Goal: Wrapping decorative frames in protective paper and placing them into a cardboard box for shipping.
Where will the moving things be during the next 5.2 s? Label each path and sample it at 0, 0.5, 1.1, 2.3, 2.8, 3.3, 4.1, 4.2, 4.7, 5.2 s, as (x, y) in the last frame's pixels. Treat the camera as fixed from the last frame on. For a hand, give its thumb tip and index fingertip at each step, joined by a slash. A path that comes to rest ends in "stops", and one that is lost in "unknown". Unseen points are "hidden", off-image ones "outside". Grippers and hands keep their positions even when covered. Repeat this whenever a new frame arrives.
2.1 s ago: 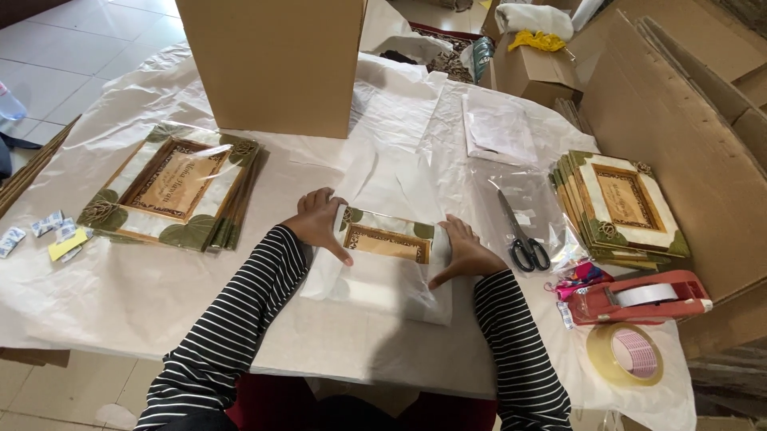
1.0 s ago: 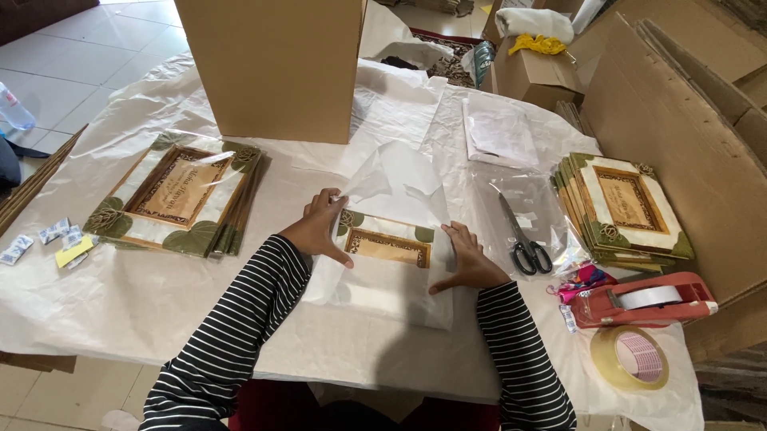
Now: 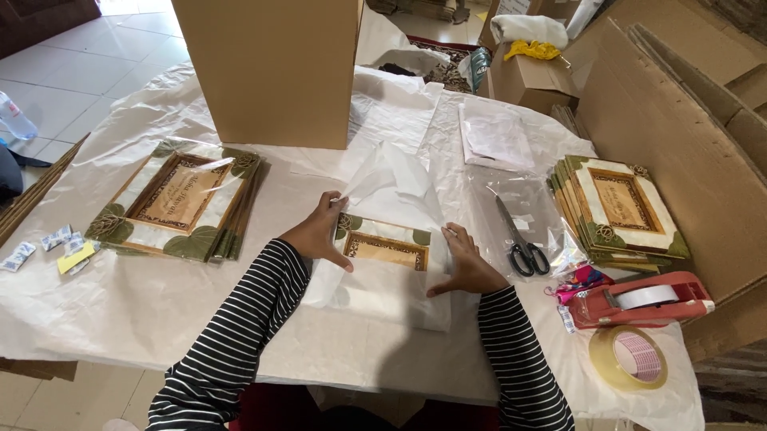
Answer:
left hand: (352, 274)/(344, 200) (352, 272)/(343, 201) (344, 250)/(324, 218) (339, 229)/(341, 226) (341, 230)/(335, 232) (340, 244)/(343, 221) (338, 269)/(325, 258) (337, 265)/(325, 259) (337, 259)/(326, 257) (338, 258)/(329, 257)
right hand: (424, 298)/(441, 229) (427, 298)/(443, 229) (427, 298)/(438, 228) (426, 297)/(435, 228) (427, 297)/(435, 228) (426, 296)/(434, 228) (426, 297)/(430, 234) (425, 296)/(429, 238) (429, 283)/(434, 261) (425, 278)/(432, 273)

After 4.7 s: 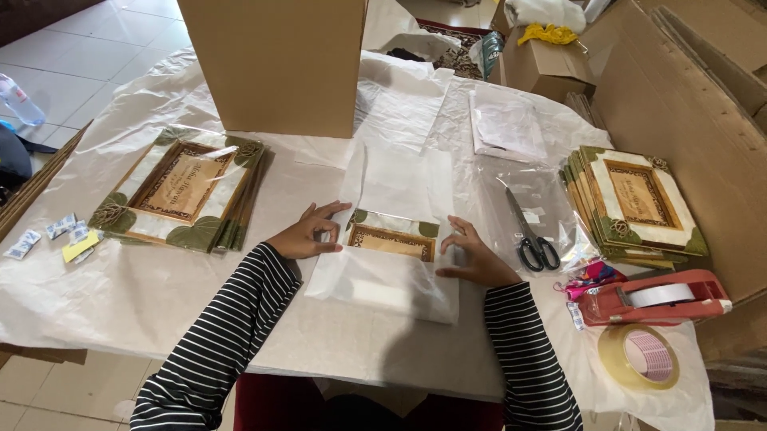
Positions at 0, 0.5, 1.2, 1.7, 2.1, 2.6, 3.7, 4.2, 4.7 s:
left hand: (343, 250)/(331, 248) (343, 249)/(334, 248) (346, 254)/(345, 202) (349, 255)/(351, 201) (350, 255)/(350, 197) (349, 258)/(350, 191) (350, 258)/(348, 185) stops
right hand: (436, 277)/(441, 254) (432, 271)/(439, 266) (432, 271)/(444, 226) (433, 273)/(448, 226) (432, 274)/(450, 224) (434, 275)/(450, 221) stops

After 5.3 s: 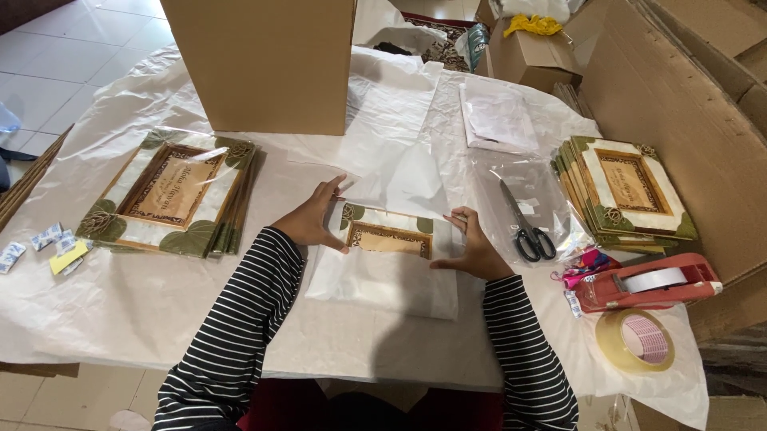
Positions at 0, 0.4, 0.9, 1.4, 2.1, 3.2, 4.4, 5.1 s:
left hand: (348, 254)/(343, 176) (342, 249)/(344, 207) (338, 250)/(341, 219) (335, 253)/(339, 238) (323, 255)/(330, 249) (321, 257)/(330, 251) (323, 264)/(329, 261) (334, 260)/(340, 238)
right hand: (430, 268)/(453, 212) (432, 264)/(442, 226) (436, 263)/(446, 241) (447, 270)/(441, 260) (443, 272)/(439, 271) (436, 285)/(443, 266) (447, 288)/(445, 285) (440, 270)/(441, 238)

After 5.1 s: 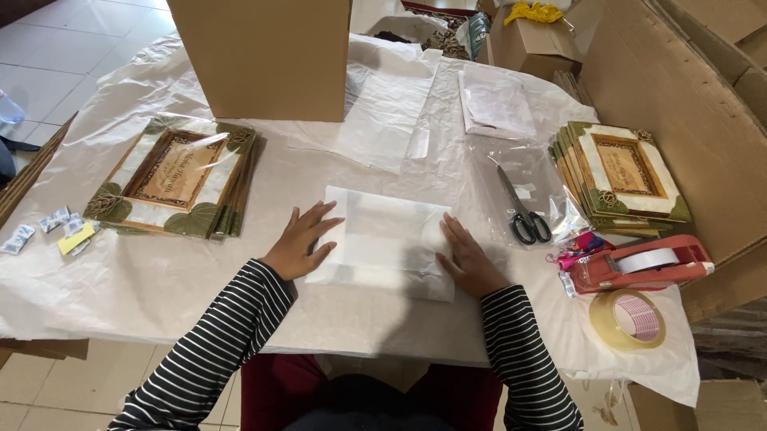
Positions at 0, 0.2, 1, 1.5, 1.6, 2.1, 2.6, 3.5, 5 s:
white wrapping paper sheet: (383, 241) (384, 242) (383, 245) (401, 263) (400, 264) (401, 265) (407, 263) (402, 265) (397, 268)
left hand: (334, 243)/(340, 222) (334, 246)/(343, 222) (342, 289)/(343, 248) (374, 331)/(376, 313) (374, 315)/(375, 306) (363, 304)/(430, 262) (378, 286)/(454, 272) (371, 291)/(453, 268) (371, 291)/(447, 270)
right hand: (438, 254)/(440, 223) (438, 264)/(437, 234) (429, 300)/(435, 271) (470, 288)/(469, 264) (470, 288)/(469, 265) (472, 291)/(467, 265) (479, 291)/(492, 269) (590, 263)/(609, 263) (609, 261)/(606, 257)

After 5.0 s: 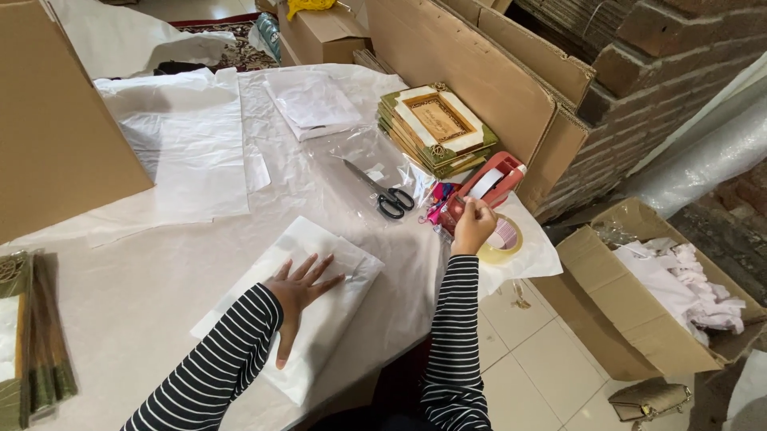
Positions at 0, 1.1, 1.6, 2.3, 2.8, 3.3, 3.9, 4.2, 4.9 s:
left hand: (282, 344)/(344, 279) (280, 350)/(343, 276) (282, 344)/(346, 275) (281, 353)/(342, 276) (278, 350)/(343, 272) (279, 361)/(343, 276) stops
right hand: (461, 199)/(459, 197) (451, 200)/(448, 208) (450, 200)/(447, 211) stops

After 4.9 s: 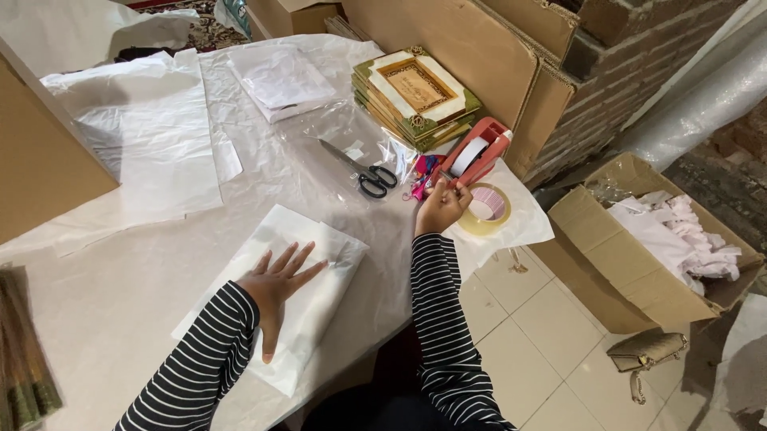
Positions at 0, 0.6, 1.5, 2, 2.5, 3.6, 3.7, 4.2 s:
small piece of clear tape: hidden hidden (444, 187) (363, 224) (312, 290) (310, 296) (310, 296) (308, 303)
left hand: (267, 355)/(324, 264) (268, 357)/(325, 264) (267, 357)/(326, 264) (275, 358)/(327, 269) (314, 394)/(313, 292) (326, 353)/(309, 317) stops
right hand: (440, 179)/(430, 190) (441, 178)/(429, 189) (433, 184)/(424, 198) (369, 218)/(370, 235) (313, 294)/(330, 293) (309, 302)/(328, 291) stops

